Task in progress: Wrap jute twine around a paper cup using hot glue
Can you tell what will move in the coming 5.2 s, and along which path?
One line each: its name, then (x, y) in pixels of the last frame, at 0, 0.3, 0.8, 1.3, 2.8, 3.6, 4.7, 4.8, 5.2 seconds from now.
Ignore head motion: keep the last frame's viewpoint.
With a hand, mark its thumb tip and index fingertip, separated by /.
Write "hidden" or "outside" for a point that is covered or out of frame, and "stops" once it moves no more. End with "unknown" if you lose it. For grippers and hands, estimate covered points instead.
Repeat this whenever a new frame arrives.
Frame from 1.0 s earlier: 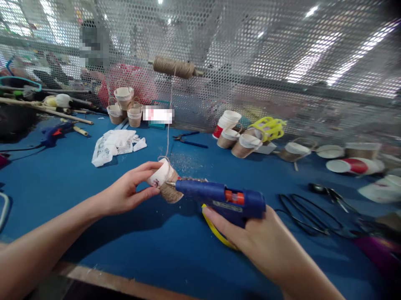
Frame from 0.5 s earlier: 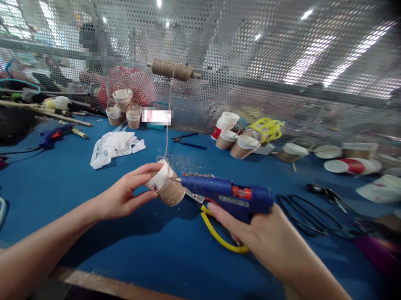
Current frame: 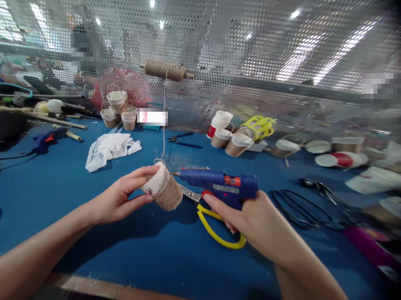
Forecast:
twine-wrapped paper cup: (164, 187) (163, 185) (167, 192) (173, 211) (170, 210) (167, 187) (161, 189) stops
blue hot glue gun: (222, 184) (218, 169) (208, 166) (210, 173) stops
jute twine strand: (164, 136) (164, 136) (164, 136) (167, 133) (173, 142) (165, 136) (158, 136) stops
left hand: (150, 196)/(160, 191) (151, 194)/(160, 191) (156, 201)/(165, 196) (159, 220)/(169, 217) (155, 217)/(173, 202) (156, 206)/(164, 186) (160, 195)/(164, 190) (159, 195)/(164, 190) (159, 198)/(166, 190)
right hand: (205, 196)/(231, 225) (206, 180)/(212, 189) (208, 168)/(212, 176) (176, 164)/(170, 177) (183, 176)/(183, 188) (176, 185)/(170, 177) (160, 200)/(164, 179) stops

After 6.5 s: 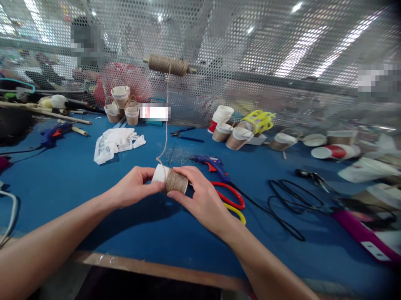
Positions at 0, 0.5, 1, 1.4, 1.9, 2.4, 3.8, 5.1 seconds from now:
twine-wrapped paper cup: (170, 180) (169, 180) (170, 179) (168, 176) (165, 170) (163, 171) (164, 173) (169, 175)
blue hot glue gun: (212, 164) (212, 164) (212, 163) (225, 146) (218, 180) (213, 186) (215, 188) (227, 182)
left hand: (165, 186)/(171, 186) (167, 188)/(168, 183) (167, 188)/(169, 184) (165, 186)/(166, 184) (162, 180)/(164, 178) (163, 181)/(165, 177) (161, 181)/(164, 178) (161, 185)/(170, 172)
right hand: (169, 192)/(172, 172) (176, 183)/(180, 165) (211, 165)/(213, 163) (215, 160)/(214, 160) (199, 187)/(206, 197) (198, 193)/(202, 197) (200, 193)/(203, 199) (209, 190)/(217, 200)

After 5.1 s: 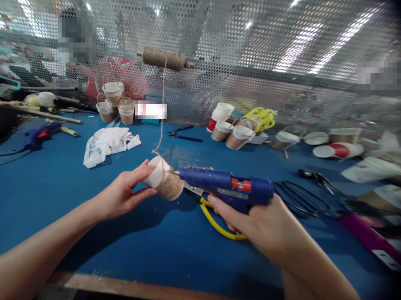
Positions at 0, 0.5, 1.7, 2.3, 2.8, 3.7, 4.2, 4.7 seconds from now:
blue hot glue gun: (229, 187) (228, 190) (229, 187) (227, 188) (216, 198) (223, 183) (221, 168) (209, 158)
left hand: (155, 190)/(165, 176) (155, 190)/(165, 175) (156, 189)/(165, 177) (156, 189)/(164, 176) (156, 187)/(166, 174) (152, 190)/(160, 172) stops
right hand: (209, 198)/(217, 208) (208, 201)/(220, 215) (209, 196)/(224, 210) (206, 197)/(222, 214) (200, 203)/(200, 210) (205, 193)/(225, 209) (205, 181)/(218, 197) (206, 161)/(211, 173)

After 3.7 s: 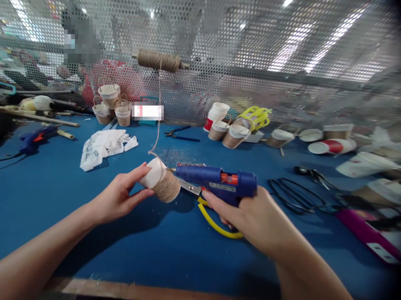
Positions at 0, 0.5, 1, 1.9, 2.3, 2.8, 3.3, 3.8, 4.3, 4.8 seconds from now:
twine-wrapped paper cup: (161, 181) (161, 180) (160, 175) (168, 194) (168, 197) (168, 200) (166, 192) (153, 172) (162, 174) (160, 187)
blue hot glue gun: (219, 182) (217, 168) (206, 158) (208, 163) (210, 167) (210, 167) (210, 167) (210, 167) (210, 167) (207, 163)
jute twine strand: (159, 126) (159, 126) (159, 126) (165, 127) (168, 129) (167, 130) (156, 130) (158, 123) stops
left hand: (149, 191)/(157, 173) (149, 190)/(155, 171) (151, 186)/(156, 173) (156, 204)/(167, 189) (157, 205)/(167, 191) (158, 209)/(171, 191) (153, 202)/(166, 186) (151, 185)/(154, 173) (164, 196)/(169, 180) (159, 198)/(162, 190)
right hand: (201, 192)/(221, 208) (202, 181)/(215, 196) (203, 160)/(209, 172) (177, 167)/(180, 170) (185, 172)/(188, 179) (178, 174)/(183, 181) (176, 170)/(171, 184) (165, 177)/(164, 170) (161, 191)/(170, 164) (205, 165)/(210, 165)

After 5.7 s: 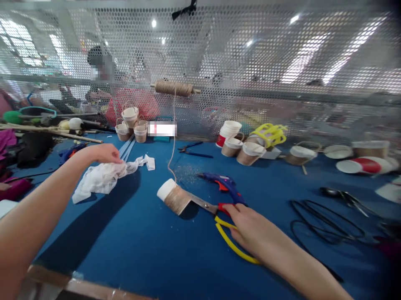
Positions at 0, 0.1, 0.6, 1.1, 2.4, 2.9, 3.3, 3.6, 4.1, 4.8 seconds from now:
red and yellow scissors: (224, 219) (225, 218) (229, 227) (268, 235) (227, 220) (216, 224) (216, 221) (219, 224) (217, 238) (213, 240)
translucent glue stick: (126, 149) (129, 144) (126, 146) (104, 145) (176, 182) (173, 182) (171, 184) (171, 186) (155, 214) (149, 225)
right hand: (237, 225)/(222, 211) (238, 227)/(222, 208) (244, 241)/(224, 210) (251, 232)/(237, 210) (206, 216)/(198, 204) (199, 237)/(193, 208) (200, 235)/(192, 206) (199, 220)/(194, 213) (203, 237)/(190, 232) (196, 238)/(191, 240)

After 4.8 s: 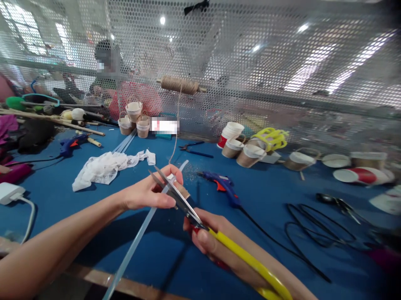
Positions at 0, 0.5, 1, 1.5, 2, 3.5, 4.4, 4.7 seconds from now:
red and yellow scissors: (212, 233) (212, 235) (219, 229) (220, 227) (225, 240) stops
translucent glue stick: (151, 213) (149, 215) (145, 219) (137, 200) (129, 212) hidden (142, 145) (153, 146)
translucent glue stick piece: hidden hidden hidden (163, 161) (177, 183) (186, 202) (199, 184) (280, 166)
left hand: (179, 204)/(179, 185) (179, 202)/(177, 185) (180, 194)/(174, 184) (148, 143)/(154, 150) (167, 159)/(171, 167) (172, 138)/(177, 150) (146, 140)/(144, 142) (215, 207)/(217, 212)
right hand: (195, 230)/(189, 233) (193, 232)/(188, 236) (200, 219)/(192, 221) (223, 230)/(217, 213) (194, 197)/(188, 207) (184, 217)/(184, 222) (198, 195)/(198, 197) (248, 174)/(246, 175)

